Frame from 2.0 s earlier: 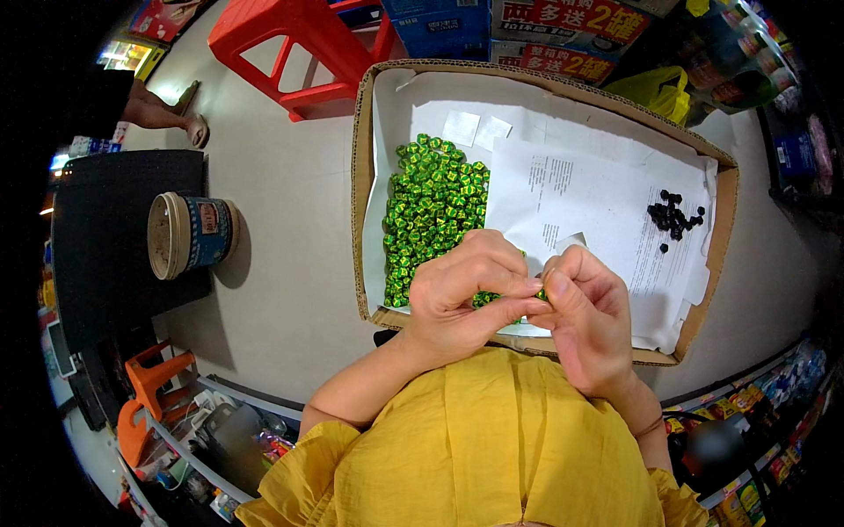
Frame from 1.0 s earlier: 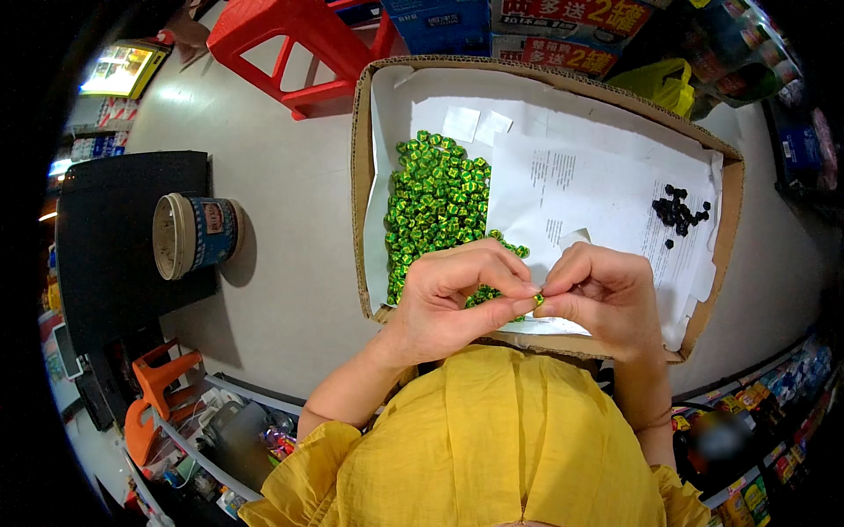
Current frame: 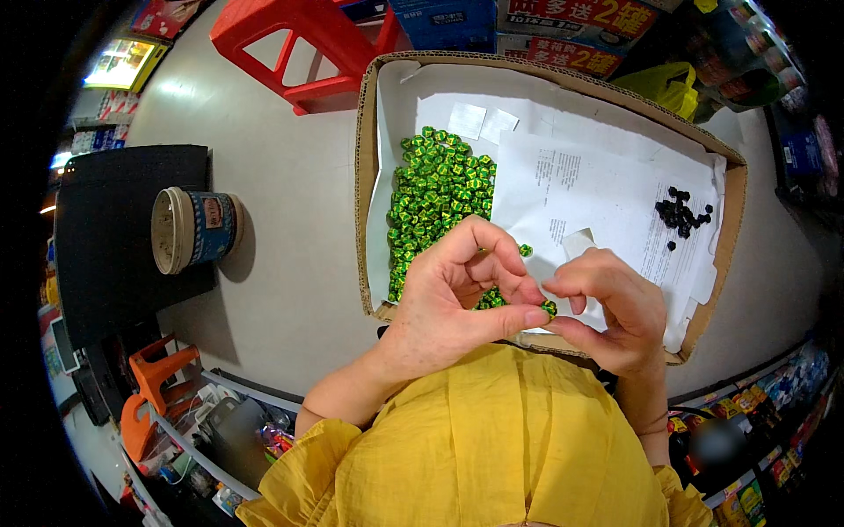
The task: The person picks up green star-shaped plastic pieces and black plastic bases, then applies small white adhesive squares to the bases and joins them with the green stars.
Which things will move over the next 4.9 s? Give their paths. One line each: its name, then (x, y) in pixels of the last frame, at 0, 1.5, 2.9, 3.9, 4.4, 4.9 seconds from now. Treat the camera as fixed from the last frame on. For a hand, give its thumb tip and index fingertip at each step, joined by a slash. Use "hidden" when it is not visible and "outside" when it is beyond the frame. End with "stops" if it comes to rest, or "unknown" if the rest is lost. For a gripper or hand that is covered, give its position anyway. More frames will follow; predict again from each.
green foil-wrapped piece: (549, 308) (552, 313) (571, 294) (548, 296) (536, 286) hidden
left hand: (538, 314)/(518, 264) (545, 325)/(534, 259) (532, 313)/(542, 284) (543, 315)/(544, 282) (525, 289)/(529, 265) (465, 217)/(464, 209)
right hand: (549, 319)/(555, 292) (544, 323)/(562, 295) (559, 312)/(577, 294) (568, 290)/(554, 309) (559, 290)/(556, 289) (587, 268)/(603, 265)

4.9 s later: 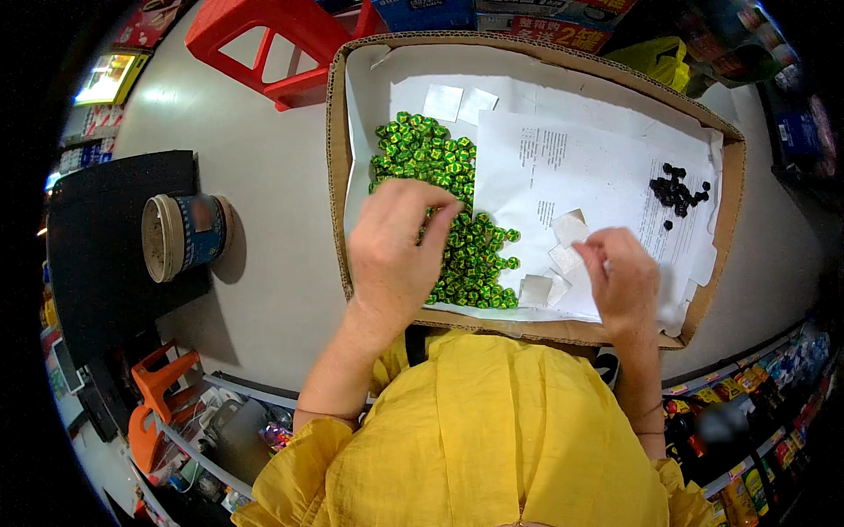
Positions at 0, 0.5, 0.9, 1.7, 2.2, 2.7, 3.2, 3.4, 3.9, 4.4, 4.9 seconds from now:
green foil wrapper with white backing: (570, 227) (560, 248) (565, 254) (575, 258) (570, 248) (566, 260) (567, 259) (567, 259) (564, 275) (554, 283) (544, 284)
small black piece: (667, 225) (667, 225) (667, 225) (669, 223) (569, 254) (561, 267) (570, 269) (571, 270) (561, 278) (554, 289) (544, 287)
left hand: (446, 204)/(443, 195) (565, 242)/(567, 211) (563, 244)/(561, 221) (555, 236)/(548, 220) (556, 248)/(550, 222) (554, 260)/(544, 219) (549, 264)/(544, 225) (550, 259)/(544, 226) (555, 285)/(542, 227) (551, 293)/(548, 245) (542, 288)/(537, 243)
right hand: (580, 250)/(597, 247) (581, 255)/(591, 255) (582, 255)/(584, 252) (672, 230)/(679, 227) (575, 272)/(592, 256) (572, 286)/(595, 266) (573, 280)/(591, 263) (572, 281)/(590, 264) (589, 296)/(597, 276) (575, 318)/(568, 316) (567, 315)/(559, 313)

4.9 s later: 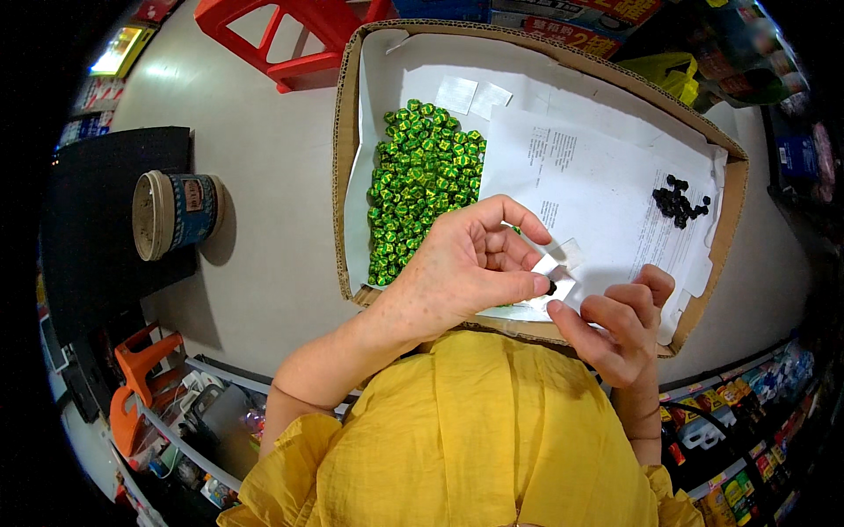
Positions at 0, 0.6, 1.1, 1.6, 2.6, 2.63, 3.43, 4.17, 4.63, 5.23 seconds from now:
green foil wrapper with white backing: (554, 283) (557, 300) (557, 293) (553, 302) (551, 304) (551, 304) (546, 306) (551, 317) (551, 317) (557, 320)
small black piece: (550, 287) (553, 301) (561, 297) (552, 303) (555, 311) (555, 311) (546, 317) hidden hidden hidden
left hand: (546, 288)/(543, 243) (550, 311)/(551, 254) (524, 277)/(524, 233) (541, 310)/(543, 283) (547, 313)/(537, 269) (546, 313)/(537, 269) (529, 326)/(539, 261) (542, 335)/(541, 269) (535, 329)/(532, 271) (533, 331)/(537, 311)
right hand: (565, 317)/(560, 314) (566, 317)/(580, 283) (560, 303)/(574, 300) (554, 312)/(565, 309) (548, 322)/(572, 303) (549, 320)/(573, 300) (544, 332)/(567, 325) (553, 335)/(564, 324) (553, 327)/(562, 302) (568, 346)/(559, 340)

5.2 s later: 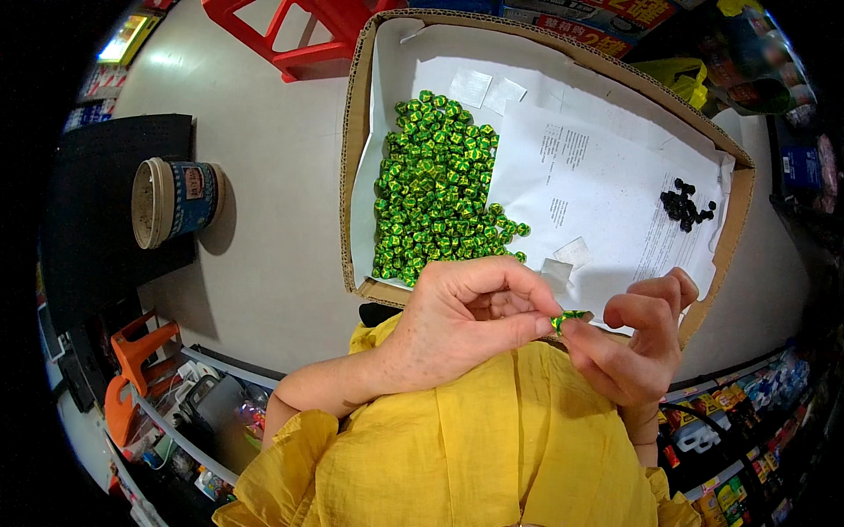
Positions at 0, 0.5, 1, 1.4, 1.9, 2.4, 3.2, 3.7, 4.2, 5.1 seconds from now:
green foil wrapper with white backing: (567, 319) (567, 307) (594, 282) (589, 283) (578, 295) (573, 281) (567, 303) (578, 307) (574, 289) (544, 317)
left hand: (543, 329)/(547, 309) (549, 321)/(532, 285) (569, 302)/(544, 250) (567, 298)/(546, 242) (560, 300)/(544, 234) (566, 311)/(553, 209) (548, 308)/(557, 264) (561, 316)/(568, 287) (550, 299)/(559, 283) (544, 333)/(535, 298)
right hand: (575, 345)/(568, 339) (570, 327)/(593, 312) (580, 296)/(598, 278) (582, 294)/(604, 281) (599, 303)/(601, 286) (566, 295)/(585, 291) (570, 301)/(576, 286) (565, 318)/(580, 305) (568, 296)/(584, 281) (555, 318)/(563, 322)

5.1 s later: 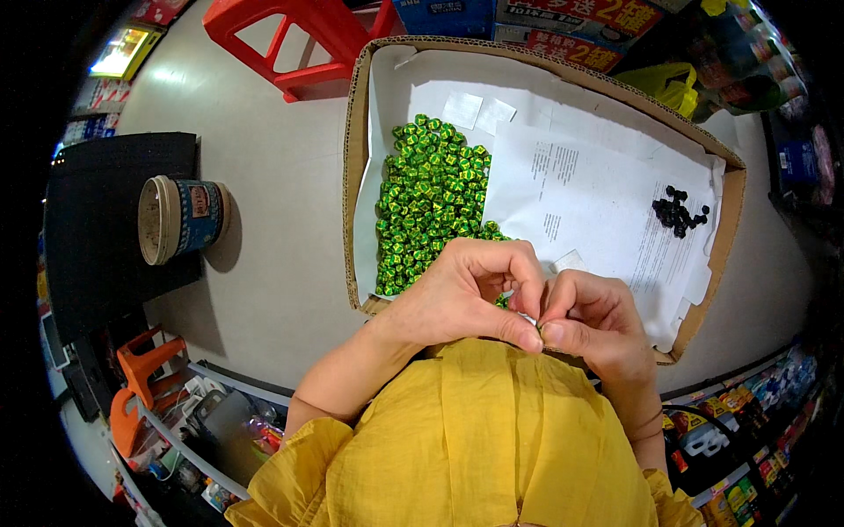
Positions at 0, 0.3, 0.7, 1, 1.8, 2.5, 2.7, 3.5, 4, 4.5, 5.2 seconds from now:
green foil wrapper with white backing: (537, 327) (549, 285) (554, 317) (559, 318) (539, 309) (554, 308) (547, 301) hidden hidden hidden hidden
green foil wrapper with white backing: (567, 261) (567, 261) (567, 261) (567, 261) hidden hidden hidden (563, 270) (558, 268) (562, 276) (558, 282)
left hand: (537, 343)/(528, 309) (533, 297)/(531, 275) (540, 315)/(536, 302) (540, 315)/(537, 306) (519, 312)/(513, 268) (540, 319)/(532, 263) (535, 314)/(534, 272) (450, 219)/(453, 205) (541, 273)/(546, 251) (553, 284)/(551, 262) (547, 272)/(547, 253)
right hand: (546, 328)/(556, 331) (549, 292)/(559, 285) (550, 319)/(564, 302) (550, 331)/(567, 315) (537, 319)/(543, 302) (548, 307)/(562, 304) (546, 297)/(554, 295) (561, 287)/(572, 275) (573, 275)/(584, 268) (580, 278)/(586, 275) (668, 234)/(676, 227)

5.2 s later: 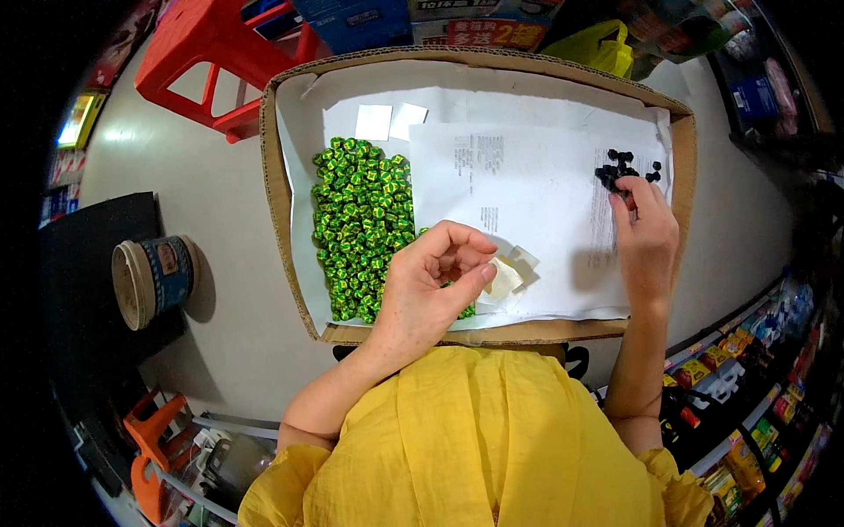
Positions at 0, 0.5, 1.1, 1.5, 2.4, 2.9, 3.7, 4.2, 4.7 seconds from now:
green foil wrapper with white backing: (502, 278) (509, 273) (496, 272) (499, 279) (499, 292) (492, 290) (486, 298) (495, 297) (501, 268)
small black piece: (618, 191) (525, 289) (507, 271) (502, 275) (498, 292) hidden hidden hidden hidden
left hand: (490, 270)/(486, 250) (501, 267)/(489, 240) (491, 266)/(483, 239) (490, 274)/(477, 236) (489, 305)/(493, 264) (485, 307)/(473, 257) (481, 309)/(465, 247) (485, 311)/(481, 250) (479, 278)/(467, 240)
right hand: (621, 201)/(628, 192) (538, 292)/(542, 273) (517, 281)/(518, 262) (520, 300)/(523, 277) (506, 306)/(520, 279) (500, 303)/(507, 279) (507, 307)/(504, 293) (525, 333)/(500, 321) (503, 291)/(522, 263)

